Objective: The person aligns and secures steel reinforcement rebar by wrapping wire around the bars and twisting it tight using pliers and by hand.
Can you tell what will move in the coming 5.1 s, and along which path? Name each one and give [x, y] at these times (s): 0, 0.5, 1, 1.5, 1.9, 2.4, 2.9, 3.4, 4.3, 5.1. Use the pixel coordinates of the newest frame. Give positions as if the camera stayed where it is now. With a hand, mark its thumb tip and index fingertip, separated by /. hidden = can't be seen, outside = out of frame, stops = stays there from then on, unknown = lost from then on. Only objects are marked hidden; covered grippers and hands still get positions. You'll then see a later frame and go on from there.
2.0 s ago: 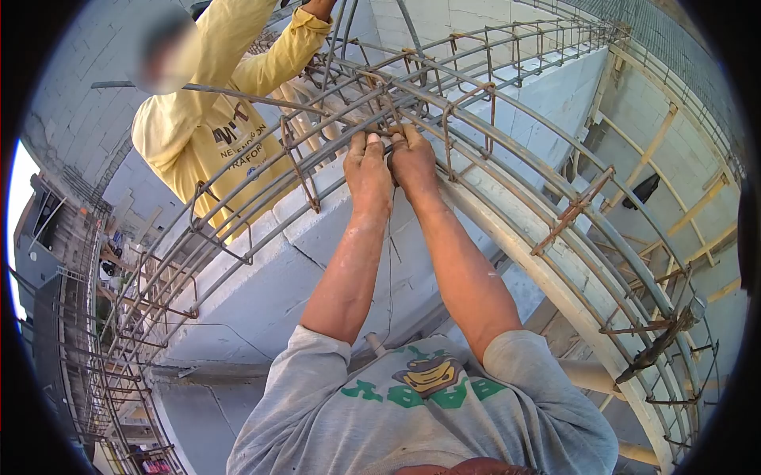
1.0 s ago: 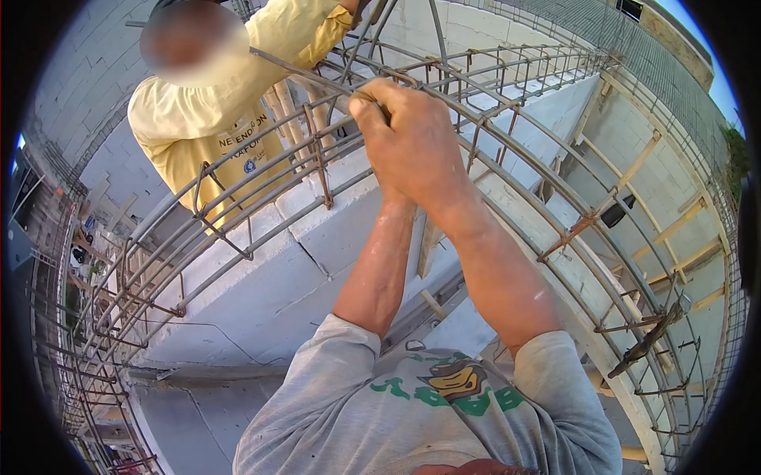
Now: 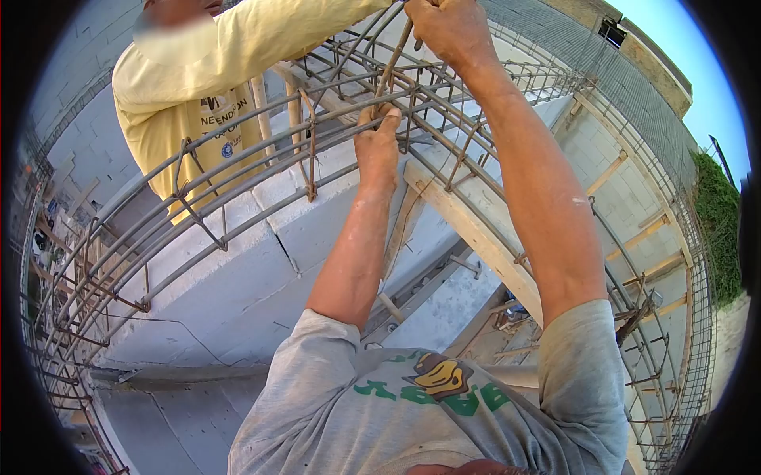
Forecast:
bent brownish steel rebar: [400, 47] [411, 41] [411, 38] [407, 50] [405, 53] [407, 47] [411, 46] [408, 45] [409, 47] [409, 35]
long thin tie wire: [426, 190] [431, 200] [428, 202] [433, 211] [431, 211] [432, 208] [428, 203] [426, 204] [432, 207] [437, 197]
left hand: [395, 110]/[390, 103] [402, 122]/[384, 108] [414, 132]/[400, 124] [414, 131]/[404, 127] [417, 137]/[396, 121] [413, 129]/[393, 114] [411, 130]/[395, 119] [413, 124]/[404, 124] [409, 125]/[400, 119] [409, 131]/[389, 114]
right hand: [414, 2]/[428, 16] outside/[434, 8] outside/[428, 3] outside [409, 10]/[414, 8] [416, 4]/[416, 5] [430, 3]/[431, 5] [423, 6]/[420, 7] [417, 2]/[419, 6] outside

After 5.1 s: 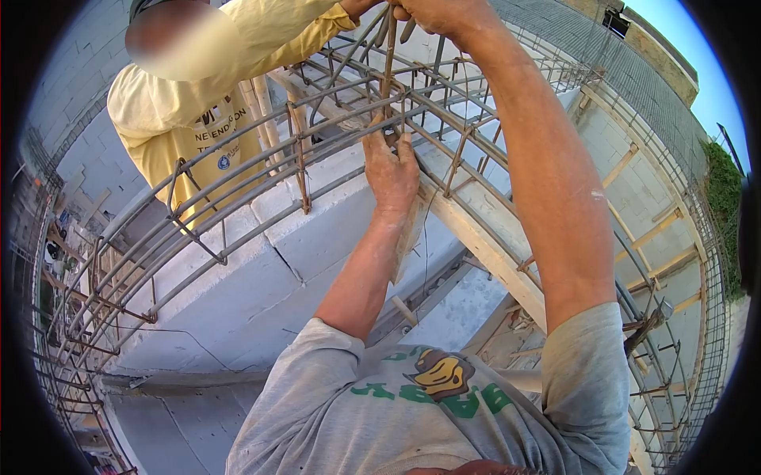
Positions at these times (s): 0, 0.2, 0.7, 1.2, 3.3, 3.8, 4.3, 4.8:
bent brownish steel rebar: [391, 38] [384, 34] [401, 30] [401, 26] hidden outside outside outside
long thin tie wire: [428, 208] [428, 209] [411, 209] [438, 190] hidden [487, 74] [525, 112] [566, 151]
right hand: outside outside outside/[409, 6] outside unknown

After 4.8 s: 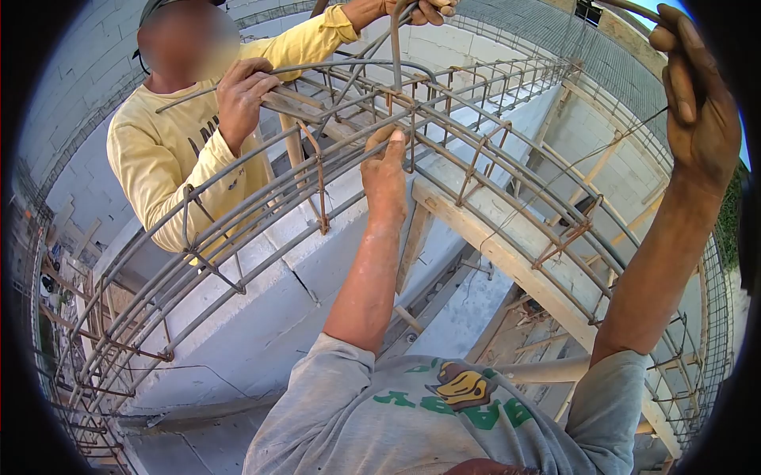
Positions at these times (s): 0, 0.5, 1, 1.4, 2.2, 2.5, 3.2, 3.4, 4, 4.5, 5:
bent brownish steel rebar: [618, 5] [540, 56] [522, 86] [524, 45] [515, 57] [513, 85] [434, 32] [431, 34] [426, 44] [420, 60] [422, 53]
long thin tie wire: [583, 160] [520, 206] [530, 204] [537, 200] [539, 182] [543, 183] [499, 156] [499, 190] [494, 212] [462, 230] [457, 226]
left hand: [397, 134]/[392, 127] [397, 131]/[395, 128] [395, 131]/[391, 132] [400, 133]/[393, 132] [400, 134]/[397, 133] [403, 130]/[397, 130] [417, 144]/[398, 129] [421, 147]/[402, 129] [426, 144]/[415, 137] [425, 145]/[411, 134] [428, 146]/[407, 126]

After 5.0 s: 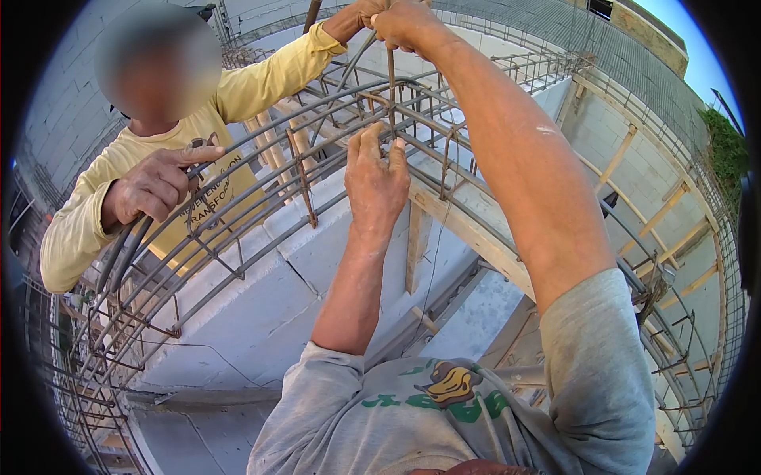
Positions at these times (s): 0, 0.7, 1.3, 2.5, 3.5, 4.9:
bent brownish steel rebar: [390, 57] [385, 55] [392, 57] [388, 48] [385, 31] [383, 35]
long thin tie wire: [444, 220] [441, 220] [425, 282] [361, 237] [342, 217] hidden
left hand: [397, 142]/[378, 126] [400, 82]/[385, 84] [400, 79]/[384, 85] [401, 81]/[385, 83] [400, 85]/[388, 86] [404, 98]/[385, 104]
right hand: [377, 25]/[382, 25] [368, 23]/[375, 27] [420, 179]/[416, 171] [399, 147]/[407, 144] [393, 118]/[383, 120] [399, 167]/[403, 146]

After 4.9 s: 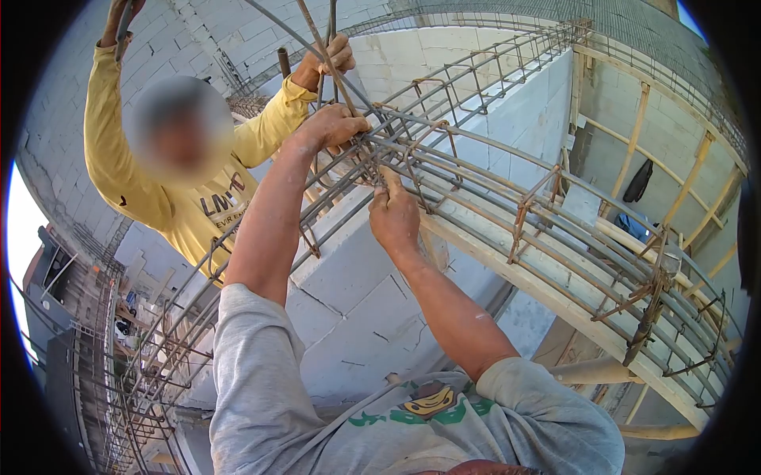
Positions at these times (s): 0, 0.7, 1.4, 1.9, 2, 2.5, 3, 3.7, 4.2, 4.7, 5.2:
bent brownish steel rebar: [334, 74] [332, 79] [337, 83] [337, 71] [341, 68] [345, 72] [351, 71] [353, 66] stops
long thin tie wire: hidden [369, 256] [405, 231] [388, 229] [397, 229] [405, 229] [405, 227] [412, 220] [417, 232] [419, 235] [407, 235]
left hand: [371, 126]/[360, 134] [368, 127]/[361, 132] [365, 126]/[362, 129] [366, 126]/[366, 124] [364, 126]/[366, 128] [362, 125]/[366, 126] [361, 124]/[365, 127] [361, 126]/[360, 124] [346, 120]/[343, 110] [354, 124]/[354, 113] [365, 120]/[359, 106]
right hand: [379, 191]/[382, 170] [362, 178]/[368, 158] [349, 118]/[359, 119] [332, 95]/[356, 100] [338, 93]/[359, 95] [342, 97]/[363, 111] [351, 90]/[367, 113] [350, 94]/[359, 104] [351, 92]/[359, 98] stops

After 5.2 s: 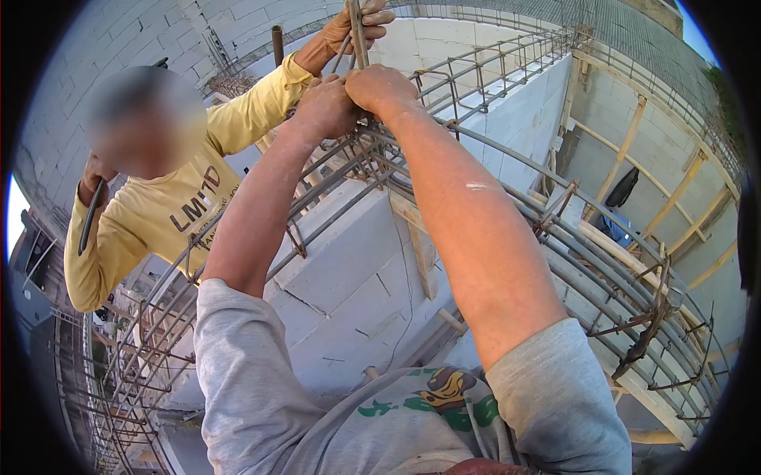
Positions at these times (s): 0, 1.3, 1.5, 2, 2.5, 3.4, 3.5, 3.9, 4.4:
long thin tie wire: [401, 237] [404, 234] [403, 233] [400, 227] [417, 221] [406, 225] [407, 224] [405, 222] [406, 232]
left hand: [363, 111]/[358, 94] [357, 110]/[359, 102] [353, 113]/[357, 98] [356, 104]/[353, 99] [360, 105]/[359, 98] [359, 104]/[357, 97] [360, 102]/[358, 96] [362, 100]/[365, 90] [353, 96]/[350, 84]

